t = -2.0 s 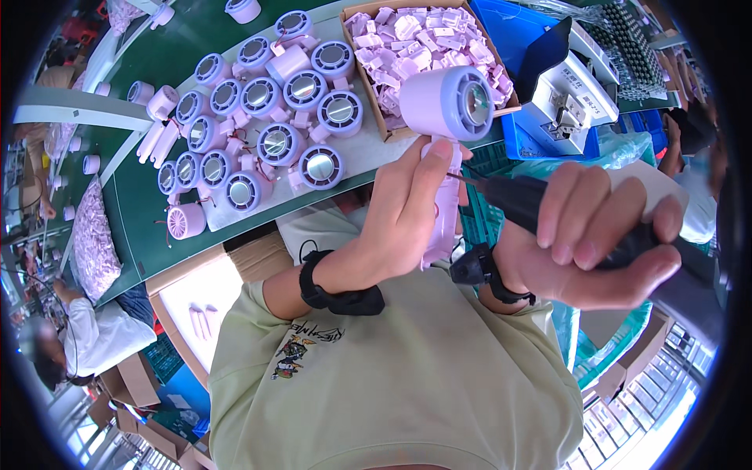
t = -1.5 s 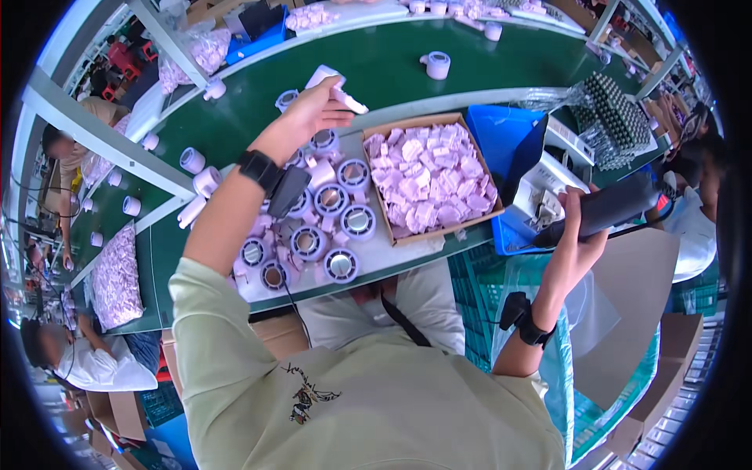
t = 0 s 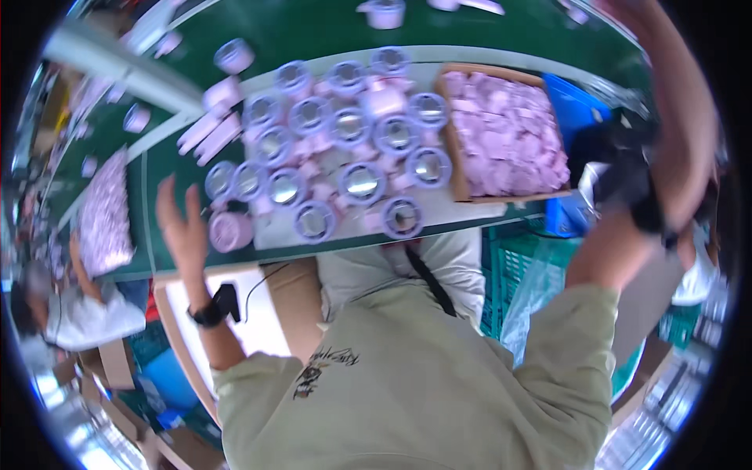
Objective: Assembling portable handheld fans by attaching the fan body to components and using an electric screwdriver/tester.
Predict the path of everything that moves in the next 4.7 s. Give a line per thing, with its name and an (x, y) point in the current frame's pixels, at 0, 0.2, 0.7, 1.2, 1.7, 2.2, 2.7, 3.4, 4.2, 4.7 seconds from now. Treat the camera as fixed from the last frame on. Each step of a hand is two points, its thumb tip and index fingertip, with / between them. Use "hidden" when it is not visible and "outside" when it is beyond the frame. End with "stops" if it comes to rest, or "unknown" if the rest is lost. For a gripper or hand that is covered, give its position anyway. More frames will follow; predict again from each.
lilac fan head: hidden (546, 215) (469, 256) (500, 229) (499, 223) (474, 249) (400, 185) (412, 170) (457, 199) (476, 231)
pink handle shell: (217, 139) (217, 139) (215, 141) (190, 159) (309, 274) (433, 296) (409, 283) (428, 239) (456, 293) (468, 307)
small pink hinge cover: hidden hidden hidden hidden hidden hidden (516, 152) (429, 217) hidden hidden
left hand: (193, 193)/(175, 179) (214, 189)/(204, 179) (212, 157)/(209, 130) (170, 166)/(173, 160) (260, 214)/(288, 217) (466, 281)/(464, 288) (368, 225)/(440, 206) (437, 231)/(439, 201) (464, 272)/(481, 253) (486, 299)/(508, 256)

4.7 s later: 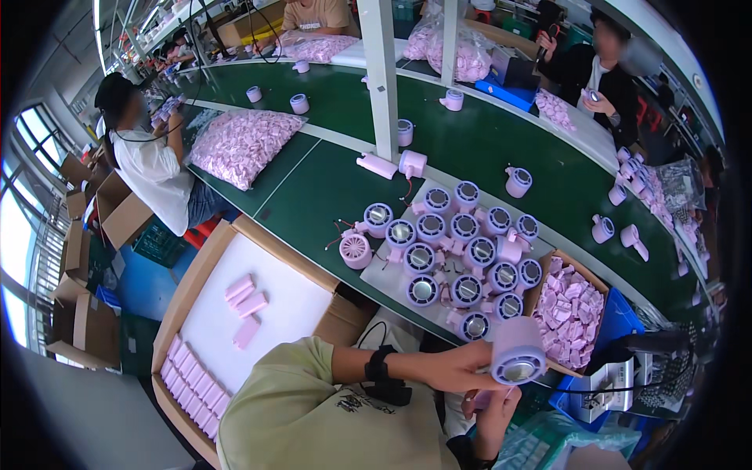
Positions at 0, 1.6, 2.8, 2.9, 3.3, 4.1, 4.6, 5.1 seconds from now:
black electric screwdriver: (658, 342) (641, 426) (589, 425) (589, 430) (590, 432) (657, 382) stops
lilac fan head: (517, 351) (543, 342) (549, 356) (551, 359) (555, 349) (586, 168) stops
pink handle shell: (484, 397) (498, 386) (499, 406) (500, 408) (505, 403) (595, 190) stops
small pink hinge cover: hidden (489, 365) (516, 391) (516, 394) (521, 388) hidden hidden hidden
lilac fan head: (603, 229) (603, 229) (603, 229) (603, 229) (603, 229) (603, 229) (634, 267) (643, 280)
left hand: (507, 387)/(532, 370) (504, 351)/(498, 363) (539, 380)/(528, 394) (540, 381)/(528, 395) (542, 374)/(530, 391) (547, 179)/(534, 182) (355, 282)/(357, 278) (334, 302)/(327, 291)
right hand: (493, 387)/(489, 370) (640, 406)/(644, 404) (609, 441)/(615, 419) (607, 448)/(613, 425) (600, 465)/(616, 436) (605, 418)/(623, 429) (637, 144)/(649, 154) (641, 266)/(656, 276)

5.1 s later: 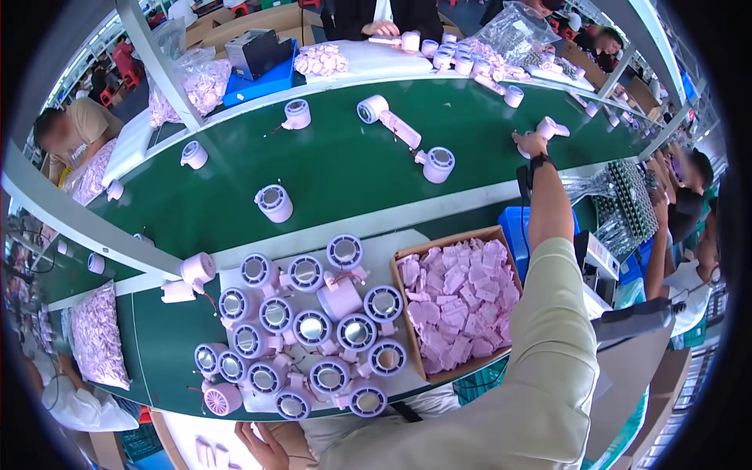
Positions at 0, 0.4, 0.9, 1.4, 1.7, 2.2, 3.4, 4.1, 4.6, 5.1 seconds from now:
lilac fan head: (526, 146) (472, 107) hidden hidden hidden (642, 269) (473, 391) (450, 390) (455, 399) (463, 400)
lilac fan head: (437, 163) (437, 163) (432, 181) (459, 174) (505, 222) (602, 365) (475, 423) (450, 421) (453, 427) (461, 427)
lilac fan head: (274, 202) (274, 202) (274, 202) (274, 202) (274, 202) (274, 202) (357, 179) hidden hidden hidden
lilac fan head: (142, 241) (142, 241) (142, 241) (142, 241) (142, 241) (142, 241) (142, 241) (219, 202) (226, 196) (208, 170)
left hand: (260, 426)/(248, 420) (260, 420)/(245, 406) (268, 421)/(259, 413) (268, 424)/(264, 417) (271, 417)/(267, 409) (298, 431)/(297, 425) (361, 194)/(364, 165) (229, 213)/(212, 201) (236, 205)/(218, 189) (224, 182)/(202, 168)
right hand: (515, 136)/(538, 132) (459, 89)/(468, 96) (433, 166)/(446, 144) (456, 136)/(482, 127) (473, 126)/(488, 135) (598, 367)/(648, 290) (469, 429)/(476, 402) (449, 422)/(453, 395) (448, 433)/(459, 404) (441, 439)/(457, 409)

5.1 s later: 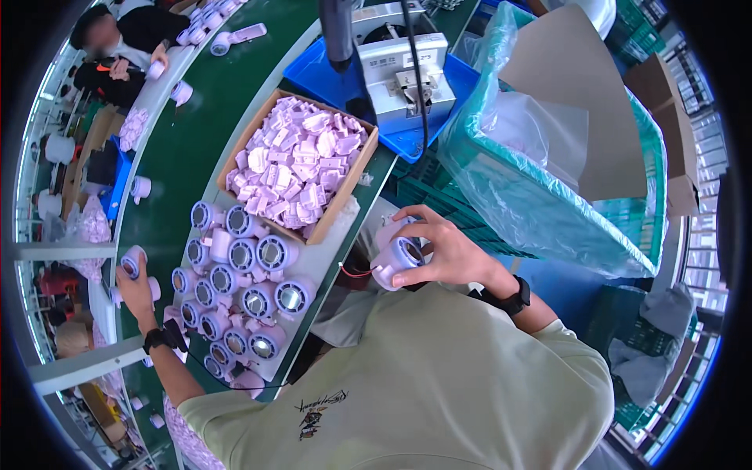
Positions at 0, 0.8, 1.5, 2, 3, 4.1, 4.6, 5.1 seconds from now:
lilac fan head: (397, 235) (297, 306) (164, 418) (166, 378) (177, 398) stops
lilac fan head: (397, 263) (323, 341) (183, 432) (160, 368) (167, 382) stops
lilac fan head: hidden (240, 437) (224, 432) (215, 428) stops
lilac fan head: (133, 262) (211, 424) (196, 413) stops
lilac fan head: (113, 320) (113, 320) (113, 320) (113, 320) (113, 320) (113, 320) (113, 320) (122, 274)
pink handle shell: (353, 445) (353, 445) (353, 445) (353, 445) (353, 445) (370, 441) (396, 432) (355, 445)
left hand: (141, 257)/(128, 265) (219, 419)/(208, 427) (201, 405)/(193, 417) (356, 437)/(346, 450) (392, 433)/(382, 449) (386, 435)/(376, 447) (406, 431)/(409, 436) (358, 439)/(365, 435)
right hand: (400, 288)/(397, 247) (366, 360)/(309, 314) (198, 433)/(168, 394) (167, 389)/(159, 355) (157, 340)/(155, 315) (165, 297)/(158, 283) (134, 226)/(128, 207) (143, 223)/(133, 209)

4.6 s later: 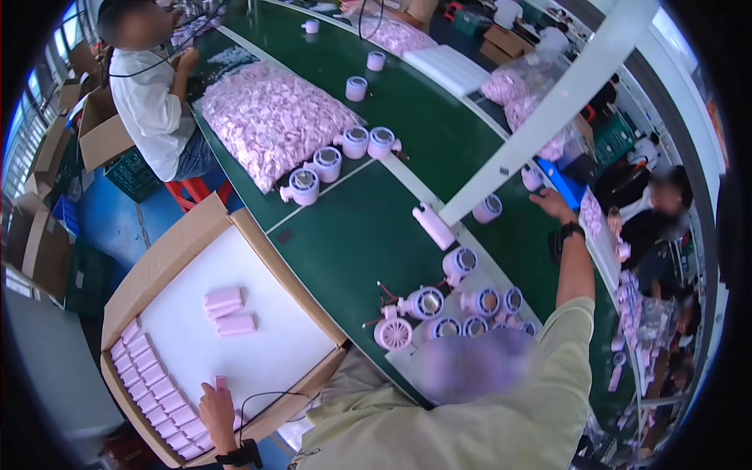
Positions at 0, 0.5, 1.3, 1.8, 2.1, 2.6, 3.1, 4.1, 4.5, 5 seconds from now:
lilac fan head: (531, 177) (529, 204) (509, 236) (506, 287) (514, 301) (528, 306) (478, 436) (477, 466) outside (511, 458)
lilac fan head: (486, 209) (486, 209) (494, 208) (477, 262) (486, 271) stops
pink handle shell: (222, 388) (233, 365) (286, 381) (347, 386) (363, 394) (395, 397) (454, 402) (461, 465) (474, 466) (482, 463)
left hand: (218, 394)/(209, 391) (238, 368)/(239, 373) (290, 383)/(295, 375) (354, 389)/(363, 386) (369, 398)/(376, 396) (411, 387)/(415, 397) (456, 382)/(465, 387) (467, 461)/(453, 463) outside (480, 466)/outside
right hand: (529, 199)/(541, 194) (520, 201)/(533, 192) (493, 208)/(507, 191) (477, 269)/(484, 243) (483, 283)/(489, 254) (504, 276)/(510, 250) (438, 431)/(453, 420) outside/(495, 454) outside/(501, 466) (482, 468)/(528, 444)

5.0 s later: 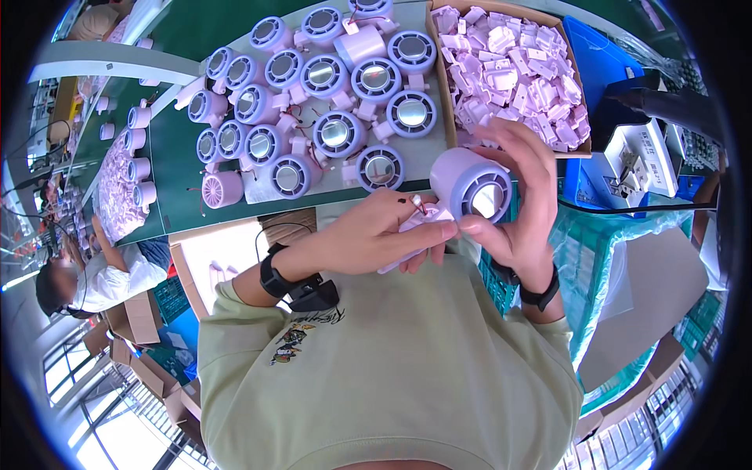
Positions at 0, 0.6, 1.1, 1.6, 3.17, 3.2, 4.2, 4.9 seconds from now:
black electric screwdriver: (670, 109) (670, 109) (670, 109) (670, 109) (670, 109) (670, 109) (700, 173) (699, 238)
lilac fan head: (472, 187) (435, 109) (380, 87) (378, 90) (430, 134) (422, 130) (362, 90) (449, 106)
pink handle shell: (414, 235) (414, 189) (417, 176) (400, 179) (434, 232) (436, 226) (400, 210) (426, 216)
small pink hinge cover: hidden hidden hidden hidden (441, 194) (441, 190) (396, 163) (439, 174)
left hand: (447, 231)/(440, 249) (422, 189)/(437, 162) (417, 169)/(450, 114) (393, 167)/(427, 123) (418, 180)/(452, 165) (419, 179)/(455, 160) (360, 137)/(415, 133) (424, 142)/(464, 161)
right hand: (444, 236)/(495, 135) (430, 194)/(431, 174) (434, 205)/(426, 192) (513, 131)/(515, 100) (466, 197)/(498, 161) (471, 197)/(502, 164) (674, 111)/(680, 111) (703, 205)/(698, 198)

